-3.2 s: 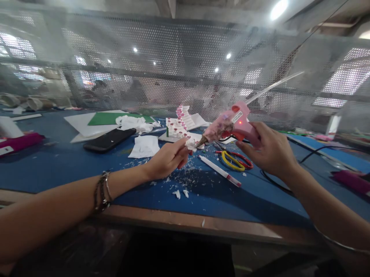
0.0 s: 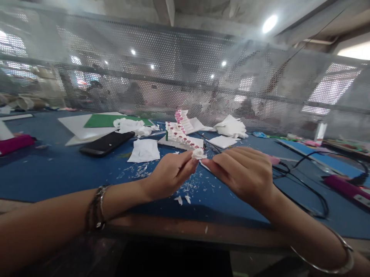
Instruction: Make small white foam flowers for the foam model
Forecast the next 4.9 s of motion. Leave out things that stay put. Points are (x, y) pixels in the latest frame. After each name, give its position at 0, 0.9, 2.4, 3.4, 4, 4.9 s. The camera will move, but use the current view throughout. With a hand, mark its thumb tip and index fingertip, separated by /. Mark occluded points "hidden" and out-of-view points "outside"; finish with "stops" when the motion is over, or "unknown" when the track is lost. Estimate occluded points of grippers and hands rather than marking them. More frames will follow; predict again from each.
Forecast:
small white foam flower: (198, 155) (199, 156) (200, 158) (197, 159) (194, 147) (204, 169)
left hand: (197, 159)/(190, 174) (198, 161)/(191, 177) (198, 164)/(189, 179) (196, 160)/(193, 170) (195, 153)/(194, 165) (200, 171)/(194, 184)
right hand: (205, 161)/(217, 172) (208, 159)/(221, 172) (210, 160)/(223, 174) (226, 149)/(224, 152) (235, 162)/(241, 167) (203, 180)/(203, 167)

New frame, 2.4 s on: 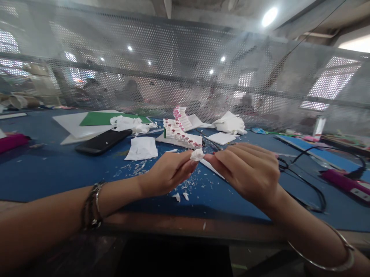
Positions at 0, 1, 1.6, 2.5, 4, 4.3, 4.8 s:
small white foam flower: (197, 155) (195, 156) (191, 144) (201, 166) stops
left hand: (196, 161)/(186, 176) (193, 157)/(191, 167) (192, 150)/(192, 162) (197, 168)/(192, 181) (202, 170)/(191, 187) (201, 170)/(191, 189) (201, 169)/(195, 185)
right hand: (207, 156)/(221, 170) (223, 145)/(222, 148) (233, 158)/(240, 163) (200, 177)/(200, 163) (206, 169)/(198, 164) stops

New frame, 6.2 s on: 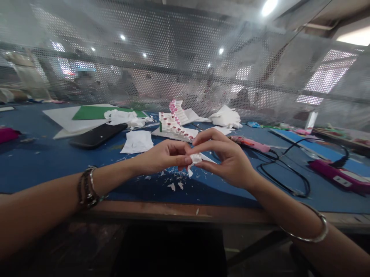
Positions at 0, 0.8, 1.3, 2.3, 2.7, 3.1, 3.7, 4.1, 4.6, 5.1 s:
left hand: (194, 163)/(190, 165) (198, 162)/(184, 183) (199, 164)/(184, 182) (199, 165)/(192, 182) (198, 166)/(191, 183) (198, 164)/(186, 182) (199, 163)/(187, 178) (199, 162)/(185, 175) (190, 158)/(175, 166) (190, 158)/(175, 165)
right hand: (194, 166)/(189, 156) (196, 164)/(191, 158) (194, 168)/(189, 160) (198, 165)/(186, 160) (199, 164)/(185, 161) (202, 157)/(186, 158) (199, 158)/(190, 159) (200, 155)/(189, 159) (196, 156)/(189, 155) (195, 159)/(189, 155)

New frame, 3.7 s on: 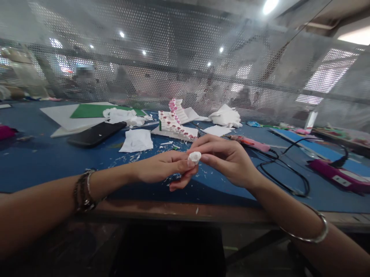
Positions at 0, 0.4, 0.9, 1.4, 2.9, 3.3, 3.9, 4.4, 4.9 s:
small white foam flower: (194, 158) (194, 157) (192, 153) (192, 152) (189, 151) stops
left hand: (199, 163)/(187, 177) (199, 161)/(184, 174) (189, 157)/(174, 166) (189, 157)/(175, 164) (188, 155)/(170, 161) stops
right hand: (199, 158)/(190, 158) (200, 154)/(189, 158) (196, 155)/(188, 154) (194, 158)/(188, 155) (200, 155)/(191, 154) (200, 153)/(199, 156) (207, 143)/(209, 145) (209, 140)/(217, 146) (203, 144)/(215, 158)

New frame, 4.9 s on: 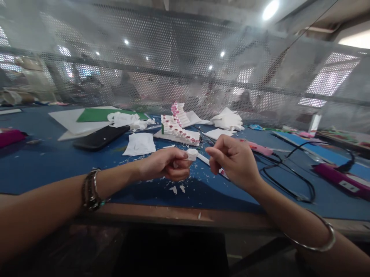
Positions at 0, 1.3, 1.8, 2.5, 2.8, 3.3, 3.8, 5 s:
small white foam flower: (192, 154) (196, 149) (196, 151) (195, 152) (194, 148) (193, 145) (194, 145) (196, 155)
left hand: (189, 159)/(175, 165) (196, 153)/(193, 166) (195, 153)/(188, 166) (194, 154)/(189, 166) (194, 150)/(190, 164) (193, 148)/(190, 161) (193, 150)/(192, 162) (198, 158)/(190, 172)
right hand: (205, 148)/(218, 162) (200, 156)/(203, 151) (203, 154)/(203, 156) (218, 137)/(218, 144) (211, 140)/(211, 154) (208, 141)/(208, 154) (201, 152)/(205, 152) (195, 158)/(195, 154)

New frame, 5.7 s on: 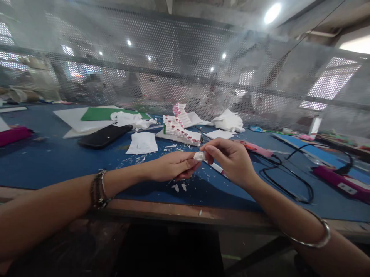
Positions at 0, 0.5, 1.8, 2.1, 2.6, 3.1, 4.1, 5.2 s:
small white foam flower: (199, 156) (199, 156) (201, 160) (200, 154) (198, 152) (197, 150) (182, 136) (186, 141)
scissors with yellow and red handles: (206, 138) (206, 138) (206, 138) (206, 138) (206, 138) (222, 154) (212, 151) (209, 156)
left hand: (201, 160)/(191, 173) (201, 160)/(192, 172) (199, 163)/(195, 174) (199, 156)/(207, 160) (200, 156)/(193, 168) (197, 152)/(190, 163) (180, 133)/(176, 143) (187, 141)/(184, 149)
right hand: (205, 147)/(202, 152) (218, 135)/(213, 161) (197, 167)/(193, 158) (198, 157)/(187, 152) (196, 155)/(186, 148) (228, 158)/(233, 162) (199, 159)/(205, 152) (193, 162)/(208, 164)

